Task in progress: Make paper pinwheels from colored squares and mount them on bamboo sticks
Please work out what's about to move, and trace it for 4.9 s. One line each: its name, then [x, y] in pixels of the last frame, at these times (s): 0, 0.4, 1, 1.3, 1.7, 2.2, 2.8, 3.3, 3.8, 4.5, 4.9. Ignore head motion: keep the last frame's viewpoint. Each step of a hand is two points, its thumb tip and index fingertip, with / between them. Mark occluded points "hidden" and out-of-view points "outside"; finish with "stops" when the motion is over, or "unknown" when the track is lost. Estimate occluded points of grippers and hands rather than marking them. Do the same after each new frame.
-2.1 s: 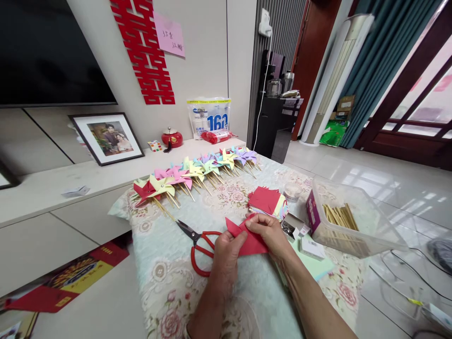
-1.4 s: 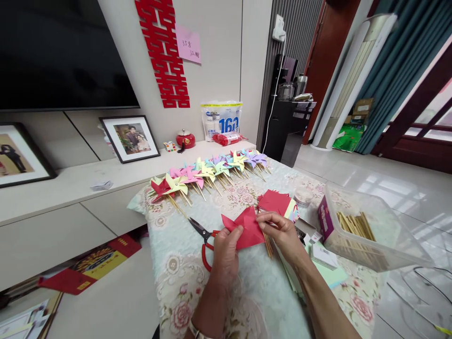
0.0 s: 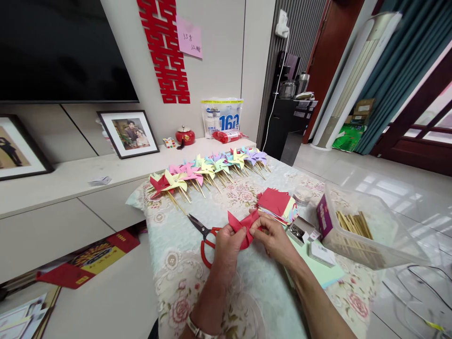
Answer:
red paper pinwheel: [245, 228] [246, 228] [247, 230] [247, 229] [247, 228] [241, 241] [243, 245] [246, 247] [251, 233] [247, 232] [234, 233]
left hand: [248, 227]/[248, 223] [251, 228]/[250, 226] [255, 230]/[253, 230] [255, 230]/[253, 228] [253, 229]/[250, 231] [242, 244]/[239, 247] [245, 249]/[239, 247] [248, 250]/[246, 246] [251, 222]/[247, 225] [249, 228]/[246, 227] [237, 228]/[236, 229]
right hand: [250, 228]/[254, 236] [253, 230]/[255, 237] [255, 232]/[257, 237] [257, 233]/[258, 237] [253, 231]/[258, 236] [254, 229]/[249, 211] [248, 247]/[240, 217] [250, 247]/[240, 217] [254, 231]/[253, 205] [249, 231]/[247, 216] [251, 234]/[246, 219]

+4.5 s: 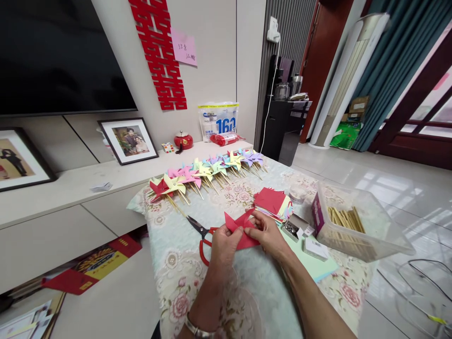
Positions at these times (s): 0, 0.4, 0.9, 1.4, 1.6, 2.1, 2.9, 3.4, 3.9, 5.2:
red paper pinwheel: [243, 230] [230, 231] [228, 230] [230, 229] [231, 230] [233, 231] [233, 232] [233, 232] [231, 231] [230, 229]
left hand: [244, 226]/[242, 225] [233, 226]/[232, 228] [230, 226]/[230, 228] [235, 228]/[234, 229] [237, 230]/[236, 230] [240, 231]/[238, 231] [241, 232]/[238, 235] [241, 232]/[238, 235] unknown
right hand: [245, 229]/[243, 215] [245, 231]/[240, 217] [241, 238]/[236, 236] [238, 236]/[239, 240] [239, 236]/[242, 240] [245, 235]/[244, 239] [245, 236]/[245, 239] [246, 236]/[245, 240] [244, 226]/[246, 231] [292, 225]/[289, 228]

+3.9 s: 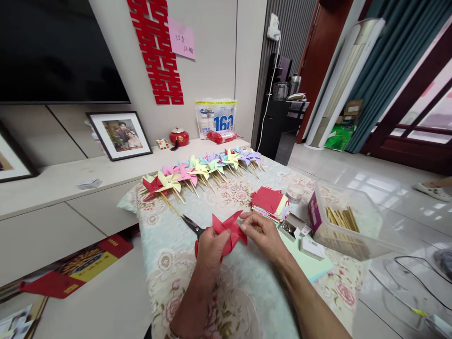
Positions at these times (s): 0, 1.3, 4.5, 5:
right hand: [243, 226]/[244, 231] [290, 225]/[287, 228] [298, 225]/[291, 229] [295, 226]/[292, 229]

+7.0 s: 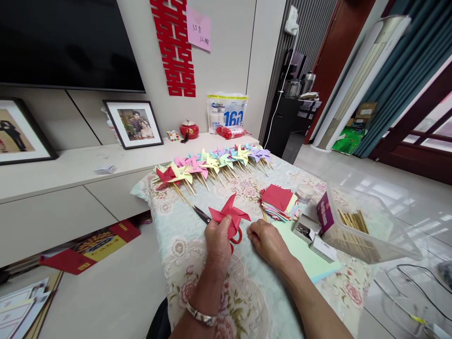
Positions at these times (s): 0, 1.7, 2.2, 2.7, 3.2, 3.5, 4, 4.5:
red paper pinwheel: [230, 217] [239, 221] [243, 223] stops
left hand: [232, 215]/[228, 219] [245, 220]/[243, 219] [251, 224]/[249, 219] [250, 223]/[248, 222] stops
right hand: [253, 235]/[250, 239] [253, 223]/[252, 227] [251, 222]/[249, 228] [251, 222]/[252, 226] [252, 223]/[253, 229] stops

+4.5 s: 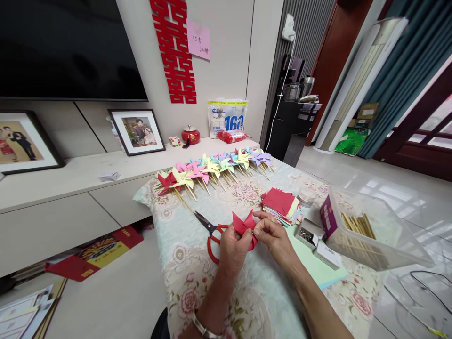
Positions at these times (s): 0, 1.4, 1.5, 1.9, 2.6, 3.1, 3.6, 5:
red paper pinwheel: [246, 228] [246, 227] [246, 227] [247, 228] [247, 228] [248, 229] [248, 229] [243, 263]
small metal pin: [252, 231] hidden hidden hidden hidden hidden hidden [245, 260]
left hand: [252, 230]/[250, 229] [251, 228]/[250, 228] [252, 229]/[250, 228] [251, 229]/[248, 229] [250, 230]/[248, 229] [251, 230]/[248, 228] [252, 231]/[249, 227] [250, 260]/[246, 251]
right hand: [254, 229]/[256, 236] [251, 228]/[257, 221] [251, 228]/[255, 213] [252, 227]/[258, 210] [251, 227]/[261, 206] [251, 227]/[257, 209] [251, 228]/[254, 211] [267, 244]/[255, 234]

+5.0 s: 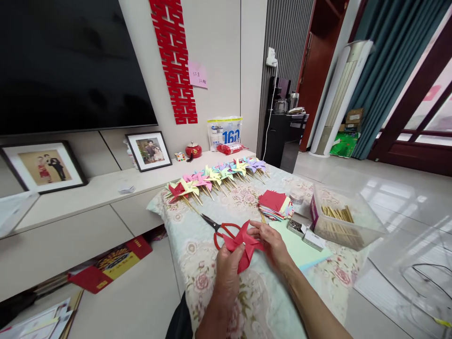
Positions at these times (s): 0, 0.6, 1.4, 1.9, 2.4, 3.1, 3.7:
red paper pinwheel: [242, 246] [249, 271] [253, 274] [254, 273] [253, 273] [263, 320] [253, 306]
bamboo stick: hidden hidden hidden hidden [339, 196] [252, 272] [236, 275]
left hand: [247, 243]/[244, 239] [256, 270]/[251, 264] [260, 276]/[257, 270] [258, 274]/[257, 263] [256, 273]/[254, 267] [268, 326]/[264, 322] [257, 307]/[253, 305]
right hand: [259, 228]/[251, 224] [270, 266]/[260, 257] unknown

